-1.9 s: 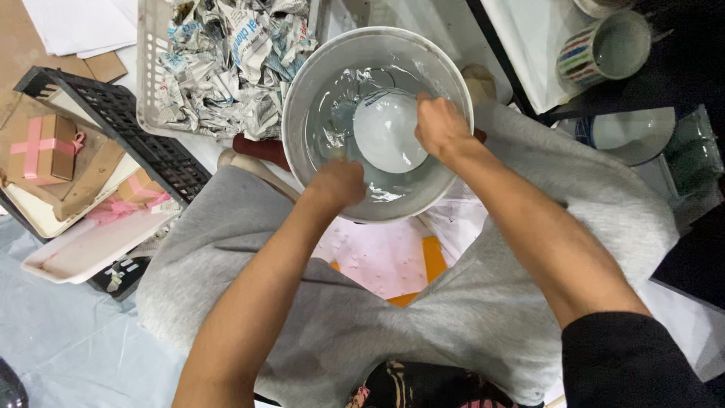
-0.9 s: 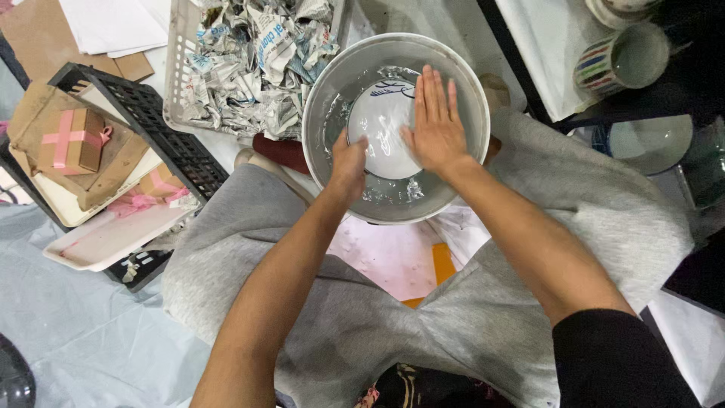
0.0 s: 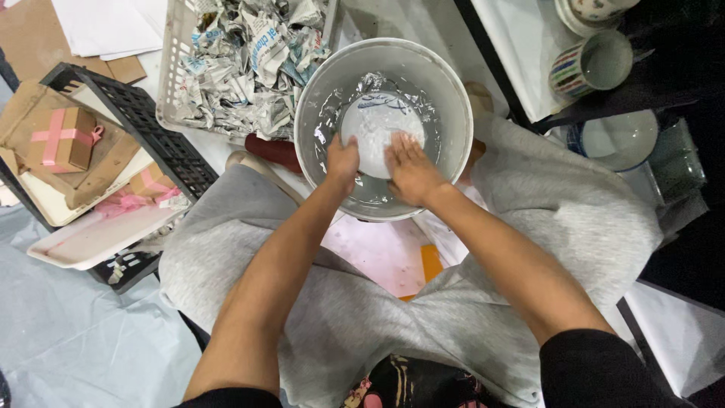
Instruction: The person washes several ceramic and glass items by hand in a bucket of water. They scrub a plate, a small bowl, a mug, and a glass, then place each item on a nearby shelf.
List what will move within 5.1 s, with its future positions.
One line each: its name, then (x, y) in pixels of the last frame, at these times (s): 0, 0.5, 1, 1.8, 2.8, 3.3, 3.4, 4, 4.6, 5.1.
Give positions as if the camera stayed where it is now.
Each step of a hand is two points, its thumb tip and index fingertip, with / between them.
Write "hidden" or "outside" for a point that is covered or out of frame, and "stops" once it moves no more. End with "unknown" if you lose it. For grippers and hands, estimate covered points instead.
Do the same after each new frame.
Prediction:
white ceramic bowl with blue pattern: (382, 133) (375, 136) (361, 153) (384, 162) (375, 164) (379, 142) (377, 139) (382, 143) (371, 136) (376, 133)
left hand: (354, 137)/(351, 128) (351, 148)/(347, 137) (353, 123)/(368, 147) (346, 134)/(344, 149) (351, 123)/(333, 133) (342, 124)/(347, 157) (335, 119)/(338, 158) (360, 118)/(374, 121) (352, 109)/(359, 122) (373, 123)/(371, 134)
right hand: (394, 184)/(390, 147) (390, 176)/(384, 170) (361, 161)/(369, 159) (395, 119)/(401, 131) (374, 126)/(402, 129) (412, 102)/(416, 117) (407, 96)/(417, 122) (427, 96)/(424, 117) (372, 110)/(416, 92) (383, 143)/(391, 149)

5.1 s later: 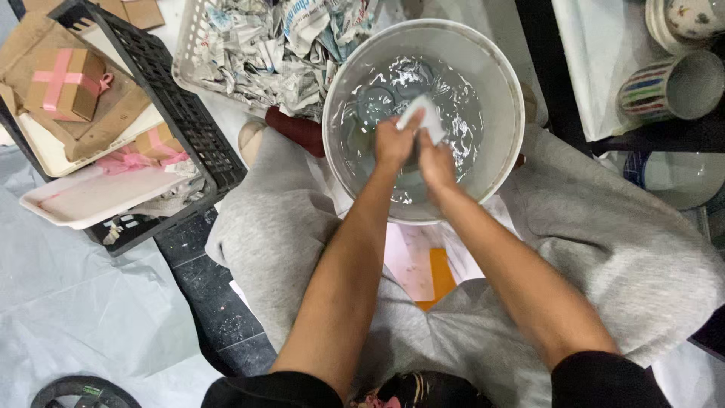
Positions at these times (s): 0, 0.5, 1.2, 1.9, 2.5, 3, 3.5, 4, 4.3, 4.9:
white ceramic bowl with blue pattern: (420, 122) (434, 159) (427, 164) (414, 164) (407, 140) (411, 153) (411, 157) (408, 145) (421, 141) (418, 153)
left hand: (423, 112)/(415, 123) (434, 167)/(440, 155) (438, 139)/(432, 139) (413, 111)/(406, 133) (400, 116)/(408, 131) (436, 167)/(424, 176) (425, 165)/(426, 177) (391, 124)/(368, 112) (396, 143)/(387, 128) (398, 151)/(388, 149)
right hand: (426, 134)/(429, 141) (428, 128)/(427, 142) (436, 113)/(442, 123) (432, 126)/(424, 131) (405, 177)/(422, 141) (442, 154)/(441, 164) (443, 159)/(447, 142) (445, 139)/(448, 121) (446, 126)/(453, 117) (419, 147)/(449, 106)

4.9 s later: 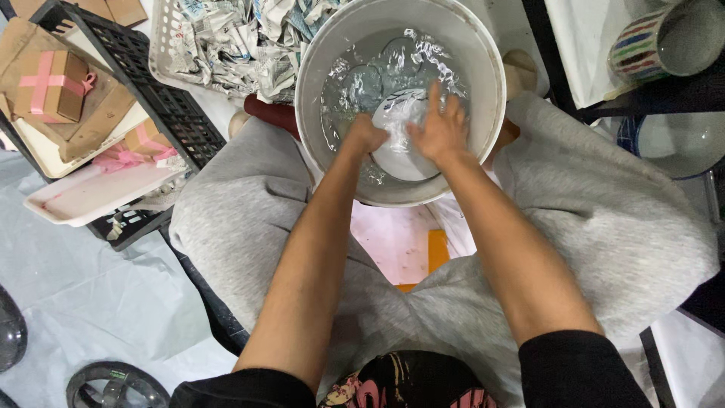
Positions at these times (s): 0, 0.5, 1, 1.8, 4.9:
white ceramic bowl with blue pattern: (408, 135) (424, 123) (414, 122) (383, 72) (424, 46)
left hand: (388, 134)/(380, 133) (391, 105)/(403, 119) (392, 112)/(392, 97) (345, 76)/(353, 55) (343, 59)/(352, 31)
right hand: (405, 128)/(435, 82) (386, 125)/(389, 113) (412, 140)/(416, 130) (431, 58)/(433, 50) (531, 52)/(517, 32)

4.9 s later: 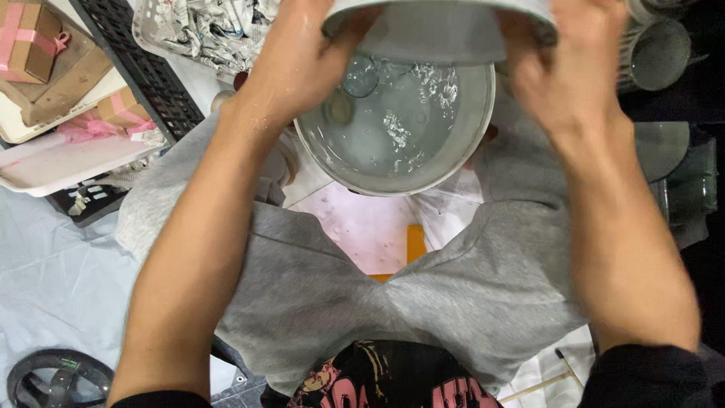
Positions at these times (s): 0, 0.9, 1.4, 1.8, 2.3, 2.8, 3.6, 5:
white ceramic bowl with blue pattern: (439, 25) (433, 28) (411, 42) (391, 82) (397, 88) (430, 41) (435, 62) (608, 241)
left hand: (355, 34)/(366, 3) outside outside outside (377, 5)/outside outside outside (646, 300)/(655, 289)
right hand: (548, 38)/(536, 16) (504, 11)/outside (441, 35)/outside (412, 84)/(397, 21) (419, 89)/(402, 31) (479, 55)/(470, 32) (473, 93)/(496, 55) (591, 266)/(589, 257)

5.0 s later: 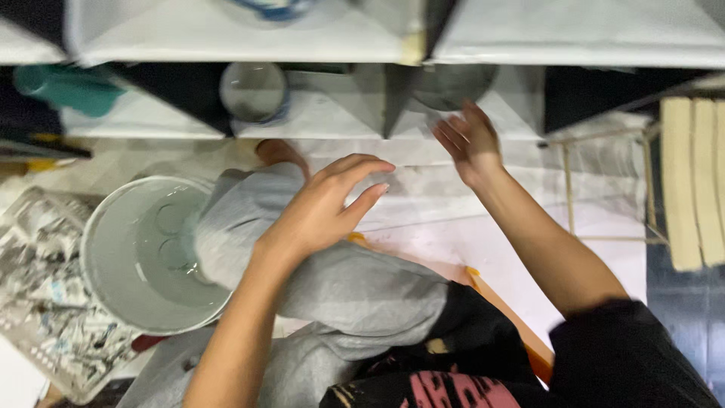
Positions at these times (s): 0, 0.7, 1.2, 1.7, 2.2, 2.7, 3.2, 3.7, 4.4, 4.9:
left hand: (382, 192)/(388, 168) (188, 272)/(180, 255) (183, 283)/(171, 268) (170, 285)/(149, 271) (176, 278)/(152, 266) (184, 276)/(163, 265) (176, 285)/(154, 268) stops
right hand: (471, 113)/(468, 106) (180, 238)/(181, 225) (275, 241)/(274, 226) unknown

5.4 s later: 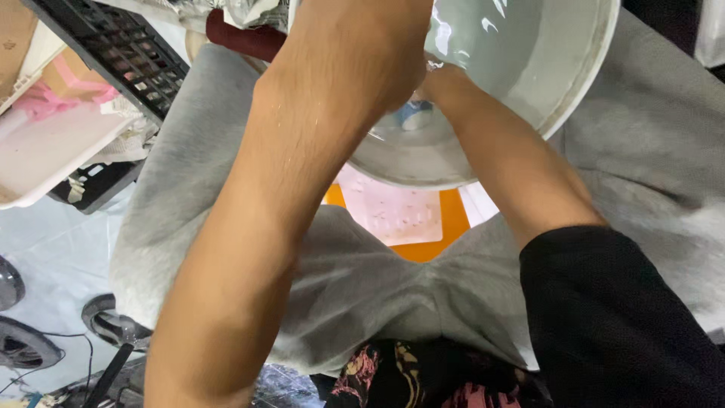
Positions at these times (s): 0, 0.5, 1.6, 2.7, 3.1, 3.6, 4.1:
small cream and green ceramic piece: hidden (405, 98) (433, 69) (414, 78) (438, 71) (433, 81) (423, 62)

